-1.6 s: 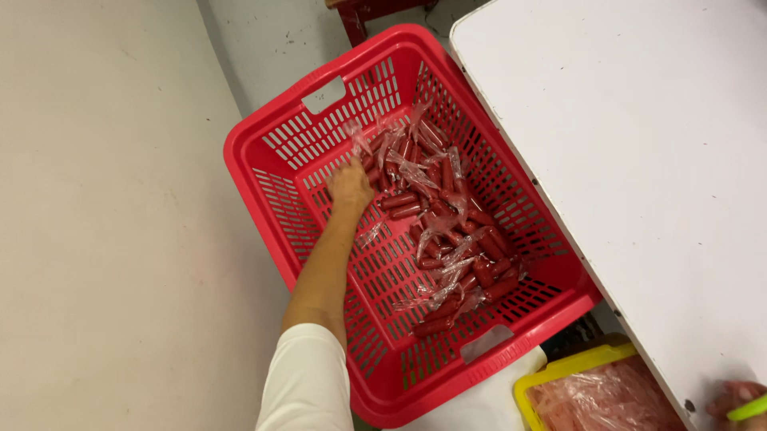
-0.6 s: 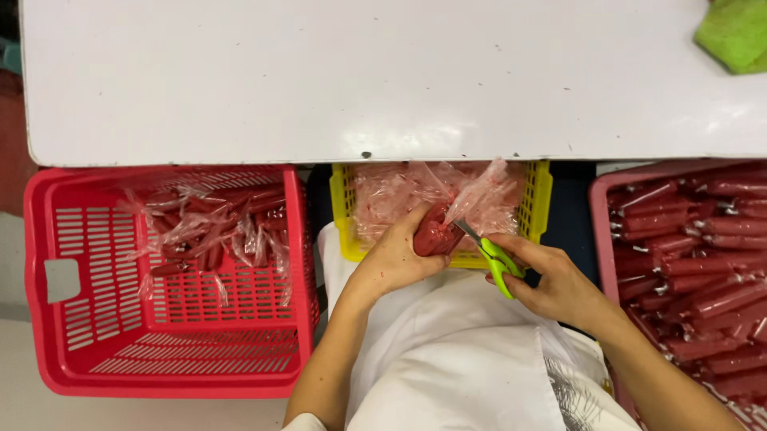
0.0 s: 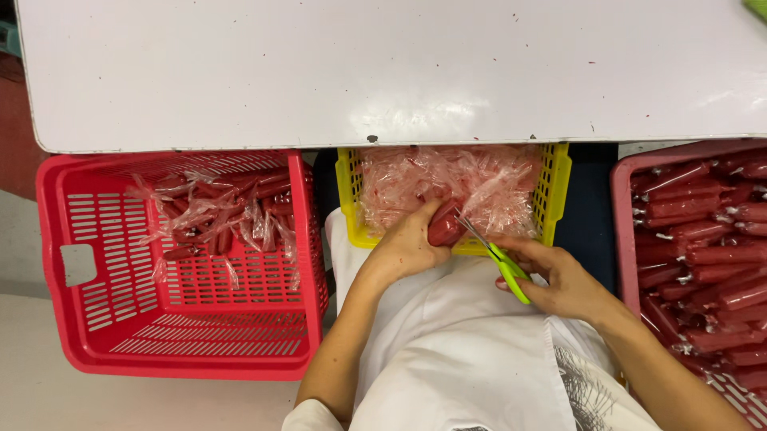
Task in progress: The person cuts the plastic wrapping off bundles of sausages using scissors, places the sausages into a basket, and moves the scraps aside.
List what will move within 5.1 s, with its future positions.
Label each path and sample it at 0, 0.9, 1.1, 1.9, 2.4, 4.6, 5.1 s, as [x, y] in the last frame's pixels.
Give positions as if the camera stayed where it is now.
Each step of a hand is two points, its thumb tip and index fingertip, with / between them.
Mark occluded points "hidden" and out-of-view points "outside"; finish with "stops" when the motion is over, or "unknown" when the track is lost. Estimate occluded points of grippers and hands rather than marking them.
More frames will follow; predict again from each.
green-handled scissors: [496, 256] [503, 258] [510, 259] [531, 279] [528, 265] hidden hidden
bunch of wrapped red sausages: [446, 224] [443, 233] [440, 230] [429, 233] [430, 231] hidden hidden
bunch of wrapped red sausages: hidden hidden hidden hidden hidden [180, 224] [139, 239]
left hand: [453, 253]/[454, 208] [446, 269]/[452, 223] [440, 268]/[445, 223] [437, 258]/[445, 210] [439, 259]/[438, 235] [195, 212]/[184, 231] [162, 231]/[142, 235]
right hand: [506, 283]/[489, 236] [511, 283]/[496, 240] [517, 281]/[503, 243] [538, 302]/[519, 268] [537, 284]/[521, 251] unknown

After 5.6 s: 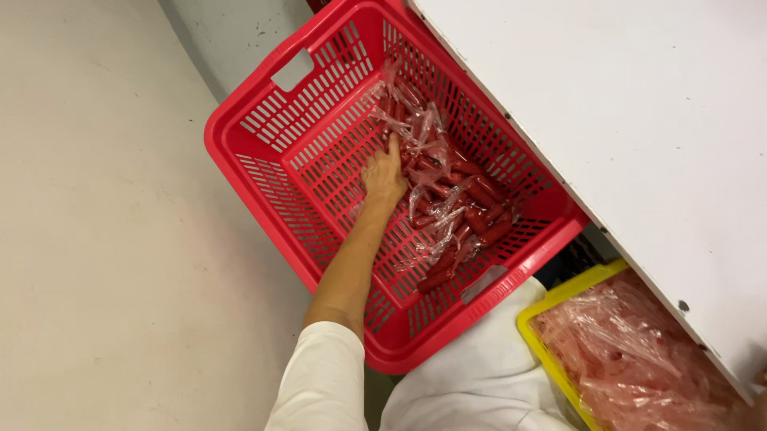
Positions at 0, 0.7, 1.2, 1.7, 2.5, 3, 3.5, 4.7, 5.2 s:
green-handled scissors: hidden [614, 409] outside outside outside outside outside outside outside
bunch of wrapped red sausages: [391, 156] [496, 309] outside outside [642, 430] outside outside [687, 375] [667, 363]
left hand: [402, 179]/[391, 135] [504, 342]/[531, 256] outside/[727, 399] outside/[715, 393] outside/[689, 402] outside/[682, 407] outside/[692, 421] [713, 371]/[700, 362] [702, 365]/[683, 351]
right hand: [765, 330]/[750, 322] outside/[633, 393] outside outside outside outside outside outside outside

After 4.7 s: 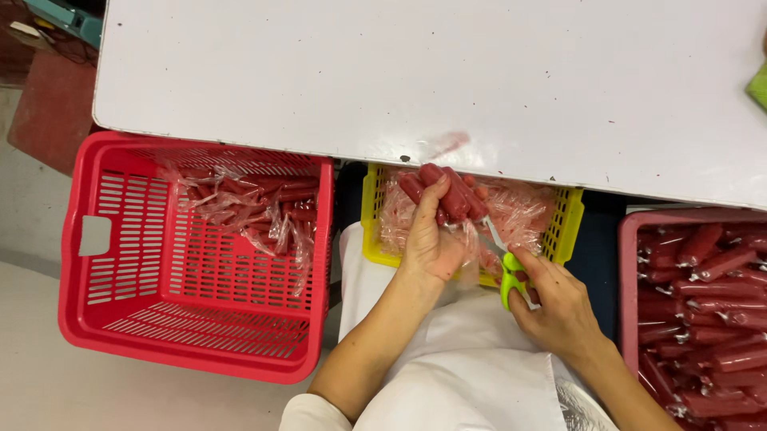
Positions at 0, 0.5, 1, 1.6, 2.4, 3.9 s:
green-handled scissors: [507, 261] [499, 251] [526, 273] [524, 273] [525, 271] [647, 301]
bunch of wrapped red sausages: [446, 194] [449, 194] [453, 193] [498, 201] [485, 198] [572, 220]
left hand: [446, 179]/[451, 178] [457, 178]/[458, 177] [454, 175]/[455, 173] [498, 180]/[503, 182] [481, 175]/[486, 175] [593, 236]/[574, 178]
right hand: [515, 287]/[512, 253] [496, 273]/[500, 229] [519, 306]/[524, 265] [518, 296]/[524, 257] [527, 298]/[537, 262] [613, 310]/[661, 271]

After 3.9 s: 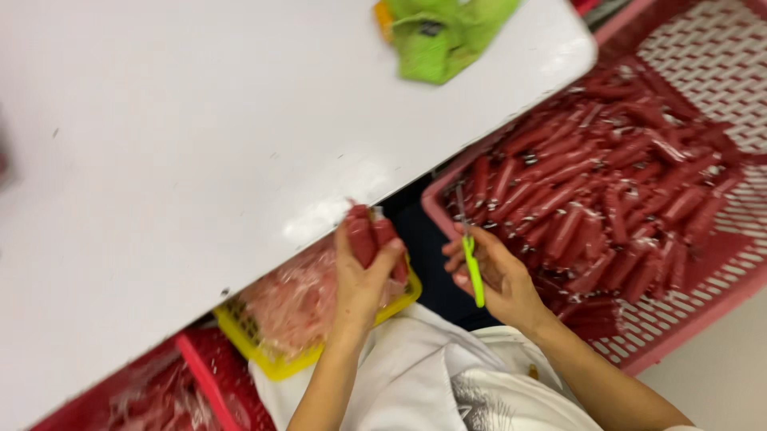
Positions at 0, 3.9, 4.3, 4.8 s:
green-handled scissors: [470, 253] [357, 124] [310, 201] [363, 320]
bunch of wrapped red sausages: hidden [252, 377] [235, 416] [285, 354]
left hand: [395, 240]/[353, 208] [264, 376]/[234, 379] [232, 415]/[219, 399] [290, 357]/[274, 324]
right hand: [455, 277]/[461, 224] [338, 119]/[335, 122] [280, 215]/[289, 196] [384, 335]/[352, 313]

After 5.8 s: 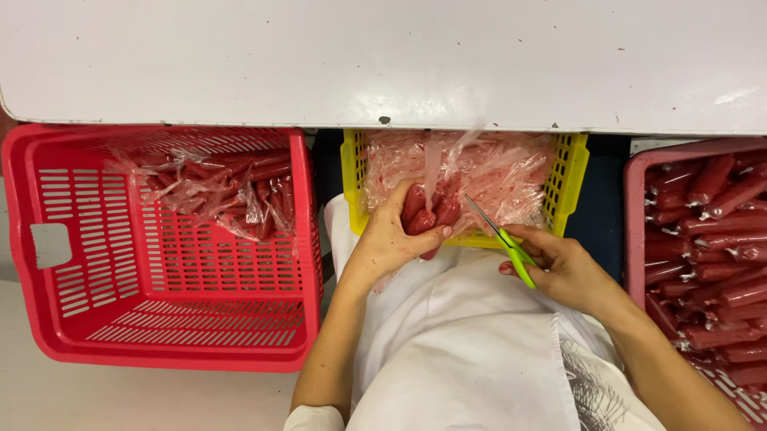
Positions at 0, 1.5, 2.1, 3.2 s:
green-handled scissors: [506, 243] [502, 245] [537, 234] [485, 225]
bunch of wrapped red sausages: [430, 213] [449, 230] [446, 176] [429, 164]
left hand: [447, 237]/[433, 188] [468, 249]/[458, 219] [425, 157]/[474, 151] [400, 146]/[434, 122]
right hand: [512, 268]/[500, 227] [516, 267]/[497, 231] [543, 265]/[539, 217] [494, 245]/[489, 212]

